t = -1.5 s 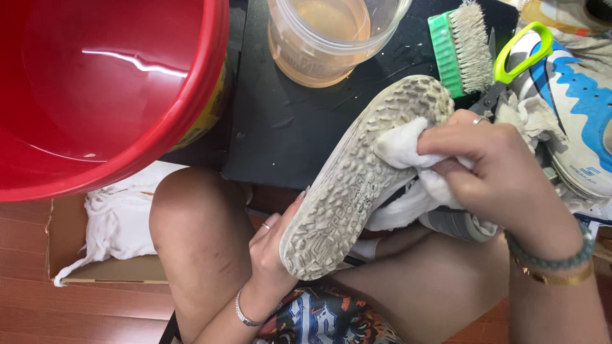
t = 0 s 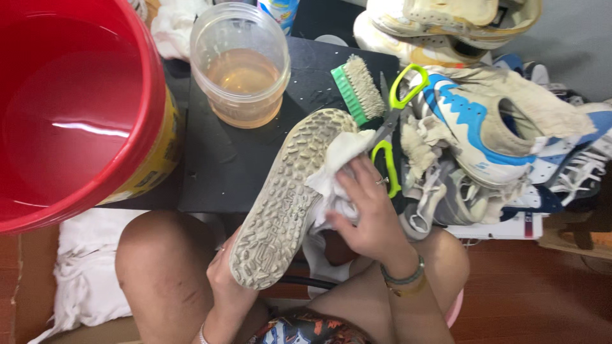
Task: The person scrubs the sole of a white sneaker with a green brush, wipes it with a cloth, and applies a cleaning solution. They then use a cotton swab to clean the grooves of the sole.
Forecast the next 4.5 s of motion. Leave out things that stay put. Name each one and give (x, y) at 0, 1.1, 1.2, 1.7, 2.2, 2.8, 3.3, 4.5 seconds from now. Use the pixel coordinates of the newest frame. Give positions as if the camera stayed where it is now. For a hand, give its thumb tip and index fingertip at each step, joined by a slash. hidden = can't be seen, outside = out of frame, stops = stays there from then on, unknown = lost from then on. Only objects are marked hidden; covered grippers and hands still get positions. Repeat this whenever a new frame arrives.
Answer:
white sneaker with studded sole: (285, 199) (280, 217) (278, 216) (287, 208) (289, 209) (287, 211) (285, 205) (288, 201)
white wiping cloth: (337, 172) (332, 139) (333, 143) (336, 236) (348, 174) (348, 185) (344, 174) (319, 160)
left hand: (268, 248)/(247, 221) (280, 294)/(232, 242) (280, 295)/(231, 245) (278, 293)/(228, 248) (284, 291)/(232, 244) (282, 291)/(232, 247) (284, 287)/(232, 248) (292, 276)/(245, 230)
right hand: (340, 208)/(346, 173) (342, 158)/(332, 130) (336, 163)/(326, 138) (350, 237)/(341, 218) (358, 173)/(342, 144) (357, 186)/(341, 162) (359, 178)/(339, 153) (323, 175)/(309, 142)

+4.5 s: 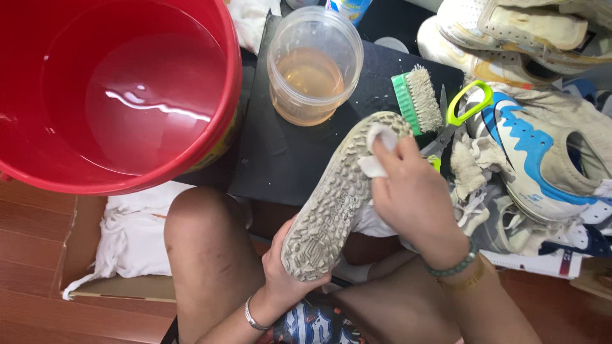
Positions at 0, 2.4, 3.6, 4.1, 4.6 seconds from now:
white sneaker with studded sole: (338, 194) (332, 165) stops
white wiping cloth: (376, 161) (465, 128) stops
clear tub of cotton swabs: hidden outside (396, 325) (391, 328) (358, 276)
left hand: (333, 265)/(298, 215) outside outside/(371, 245) (349, 329)/(358, 250) (309, 262)/(370, 250)
right hand: (384, 177)/(375, 143) (468, 161)/(524, 124) outside/(480, 287) outside/(418, 290) (455, 321)/(467, 305)

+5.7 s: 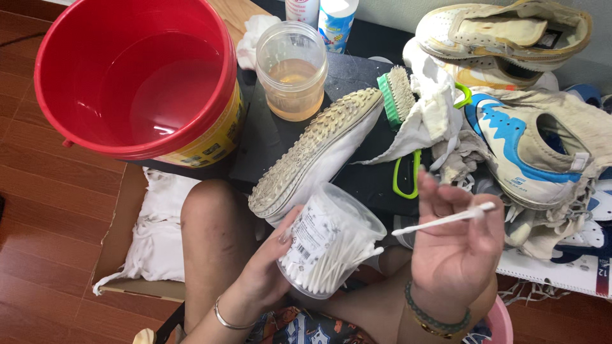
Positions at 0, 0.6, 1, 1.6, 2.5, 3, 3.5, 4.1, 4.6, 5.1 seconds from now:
clear tub of cotton swabs: (330, 241) (333, 237) (334, 237) (325, 238) (307, 250) (319, 263) (317, 271) (325, 294) (326, 286) (325, 286)
white cotton swab: (444, 220) (402, 236) (398, 230) (434, 201) (399, 153) hidden hidden hidden hidden hidden
left hand: (287, 237)/(317, 204) (295, 231)/(325, 204) (292, 222)/(341, 218) (283, 231)/(327, 217) (269, 239)/(307, 225) (291, 238)/(319, 238) (290, 238)/(336, 269) (300, 256)/(339, 300) (297, 253)/(339, 291) (283, 244)/(340, 277)
right hand: (475, 217)/(469, 210) (415, 231)/(429, 228) (410, 231)/(425, 226) (463, 198)/(471, 190) (418, 146)/(423, 142) (344, 296)/(319, 208) (332, 305)/(325, 223) outside/(328, 265) (343, 331)/(330, 256) (341, 330)/(331, 263)

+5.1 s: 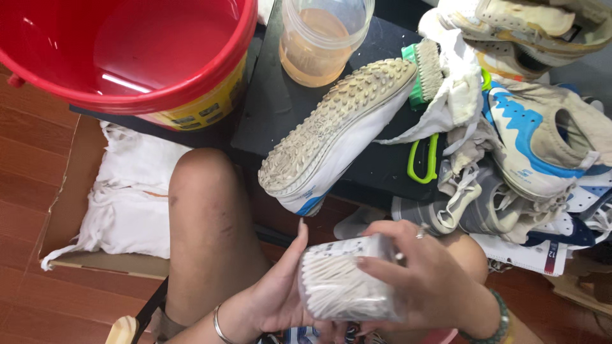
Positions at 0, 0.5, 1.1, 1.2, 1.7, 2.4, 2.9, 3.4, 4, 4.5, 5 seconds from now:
white sneaker with studded sole: (336, 134) (336, 134) (335, 144) (337, 153) (348, 166) (356, 160) (360, 162) (360, 160) (359, 157) stops
clear tub of cotton swabs: (351, 279) (421, 7) (401, 12) (401, 12) hidden hidden hidden hidden hidden hidden hidden
white cotton swab: hidden hidden hidden hidden (397, 167) (356, 172) (360, 175) (361, 169) (363, 160) (348, 162) (358, 177)
left hand: (298, 229)/(362, 268) (311, 233)/(270, 187) (300, 206)/(269, 171) (298, 216)/(266, 181) (303, 230)/(274, 199) (305, 221)/(283, 203) (303, 220)/(284, 209) (306, 219)/(284, 205) (305, 221)/(282, 206) (303, 219)/(281, 202) (301, 218)/(280, 196)
right hand: (366, 325)/(363, 257) (409, 36)/outside (502, 25)/outside (509, 69)/(534, 30) (405, 173)/(394, 148) (371, 181)/(373, 172) (370, 190)/(371, 179) (377, 187)/(376, 174) (391, 163)/(376, 154) (371, 167)/(361, 161) (371, 182)/(369, 175)

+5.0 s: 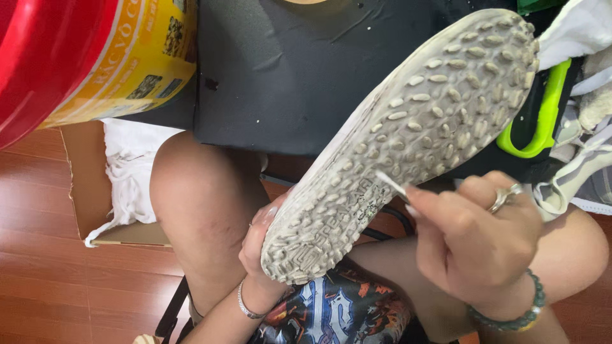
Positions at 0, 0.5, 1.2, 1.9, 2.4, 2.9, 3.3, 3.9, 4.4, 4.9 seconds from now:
white cotton swab: (394, 185) (386, 193) (388, 196) (385, 196) (382, 186) (381, 195) (376, 185) (369, 199) (368, 198) (370, 203)
left hand: (309, 231)/(272, 212) (312, 227)/(280, 199) (320, 239)/(260, 204) (339, 251)/(275, 212) (339, 252)/(275, 214) (336, 248)/(275, 214) (336, 245)/(271, 211) stops
right hand: (418, 191)/(416, 189) (414, 199)/(408, 195) (426, 204)/(412, 201) (416, 205)/(406, 201) (394, 194)/(403, 193) (393, 203)/(402, 204) (387, 185)/(399, 188) (388, 204)/(390, 205) (384, 199)/(388, 199) (379, 206)/(387, 210)

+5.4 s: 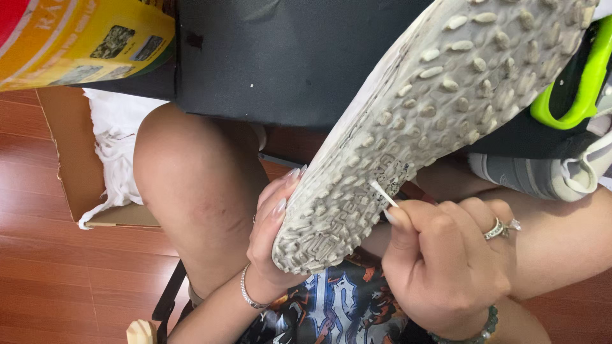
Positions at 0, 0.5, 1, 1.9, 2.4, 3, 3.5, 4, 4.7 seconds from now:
white cotton swab: (385, 195) (390, 201) (404, 200) (392, 199) (397, 203) (396, 212) (381, 217) (378, 209) (371, 233)
right hand: (393, 202)/(409, 216) (404, 212)/(412, 218) (419, 208)/(414, 220) (429, 219)/(419, 200) (414, 200)/(411, 213) (413, 216)/(419, 214) (409, 233)/(403, 221) (394, 218)/(396, 238) (394, 247)/(398, 241)

